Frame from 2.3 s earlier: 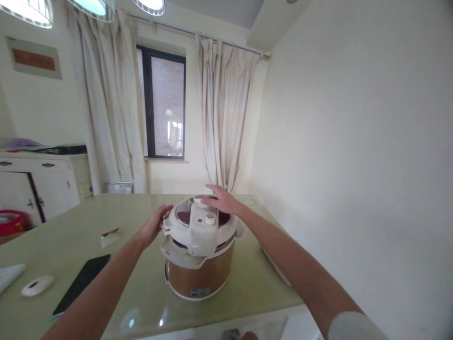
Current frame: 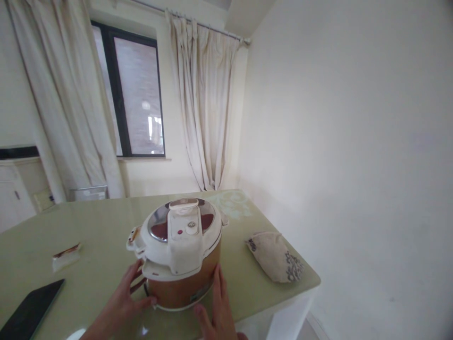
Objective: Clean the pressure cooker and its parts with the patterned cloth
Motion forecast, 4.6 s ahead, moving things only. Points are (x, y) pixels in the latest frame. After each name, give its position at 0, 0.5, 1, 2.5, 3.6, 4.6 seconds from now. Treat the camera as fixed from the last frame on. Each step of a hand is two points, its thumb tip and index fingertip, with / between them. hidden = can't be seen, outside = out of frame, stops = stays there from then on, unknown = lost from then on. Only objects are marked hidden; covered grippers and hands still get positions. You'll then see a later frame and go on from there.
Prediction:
gold pressure cooker body: (181, 270) (208, 232) (230, 211) (230, 212) (231, 215) hidden
white pressure cooker lid: (181, 228) (209, 201) (231, 188) (232, 188) (230, 189) hidden
left hand: (154, 293)/(144, 253) (204, 245)/(181, 227) (220, 233)/(214, 217) (213, 260)/(216, 268) (220, 198)/(220, 209) unknown
right hand: (199, 305)/(216, 267) (218, 255)/(226, 237) (216, 264)/(218, 242) (225, 260)/(218, 256) (219, 264)/(215, 257) (228, 282)/(226, 280)

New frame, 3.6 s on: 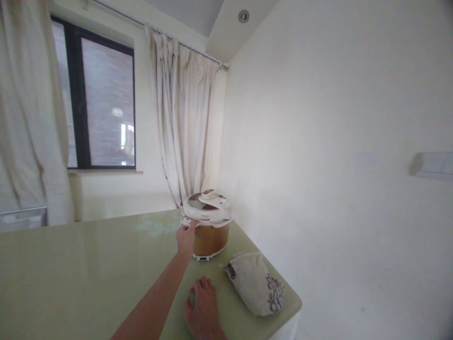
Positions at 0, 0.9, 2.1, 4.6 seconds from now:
gold pressure cooker body: (208, 235) hidden outside outside
white pressure cooker lid: (207, 206) hidden (79, 313) (79, 313)
beige patterned cloth: (254, 282) (254, 282) (202, 212) hidden
right hand: (192, 300)/(189, 291) (202, 325)/(201, 322) (198, 212)/(204, 201) (141, 234)/(147, 221)

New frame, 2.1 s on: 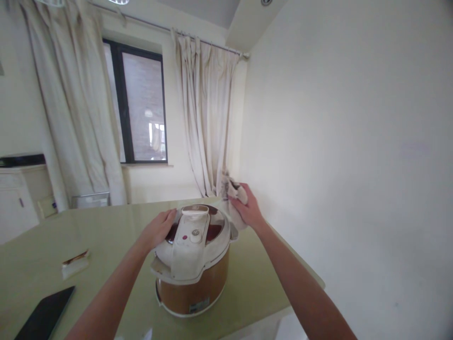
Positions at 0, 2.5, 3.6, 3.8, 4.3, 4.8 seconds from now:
beige patterned cloth: (233, 198) hidden (189, 236) (198, 254) (186, 261) (201, 240)
right hand: (229, 199)/(233, 191) (188, 213)/(189, 204) (202, 196)/(198, 202) (192, 214)/(189, 205) (194, 206)/(190, 207) (198, 199)/(198, 211)

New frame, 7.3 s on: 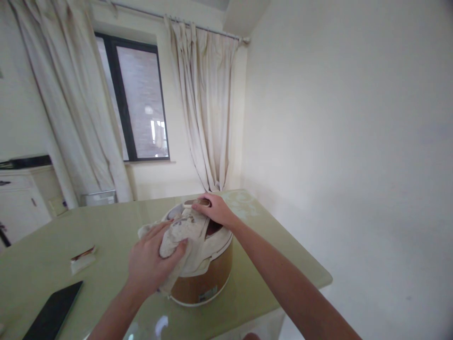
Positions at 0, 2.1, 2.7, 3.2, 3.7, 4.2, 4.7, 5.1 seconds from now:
beige patterned cloth: (180, 242) (193, 230) (194, 231) (192, 232) (192, 231) (196, 234) (233, 198) (218, 208)
left hand: (180, 234)/(176, 227) (215, 208)/(197, 212) (215, 209)/(197, 212) (216, 210)/(199, 212) (217, 210)/(199, 211) (205, 223)/(193, 216) (215, 197)/(220, 198) (191, 209)/(189, 199)
right hand: (191, 206)/(195, 203) (202, 207)/(201, 203) (200, 204)/(202, 203) (203, 198)/(205, 202) (210, 193)/(207, 195) (234, 208)/(232, 197) (224, 216)/(230, 185) (211, 207)/(215, 203)

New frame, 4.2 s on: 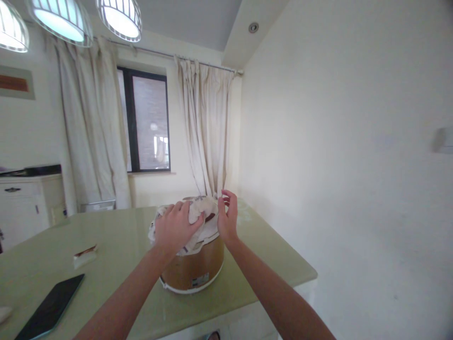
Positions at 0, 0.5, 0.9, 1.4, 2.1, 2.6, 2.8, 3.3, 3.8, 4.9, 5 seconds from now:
beige patterned cloth: (191, 222) (221, 188) (212, 205) stops
left hand: (199, 211)/(189, 208) (207, 185)/(212, 191) (188, 204)/(187, 198) (188, 202)/(187, 198) (188, 203)/(186, 198) (188, 203)/(187, 197) (188, 204)/(187, 198) (189, 203)/(187, 198) (163, 208)/(168, 209) (157, 217)/(160, 217) (157, 217)/(160, 218)
right hand: (223, 199)/(223, 192) (214, 202)/(219, 177) (206, 204)/(209, 202) (209, 199)/(209, 200) (208, 198)/(210, 199) (211, 201)/(213, 202) (211, 201)/(212, 202) stops

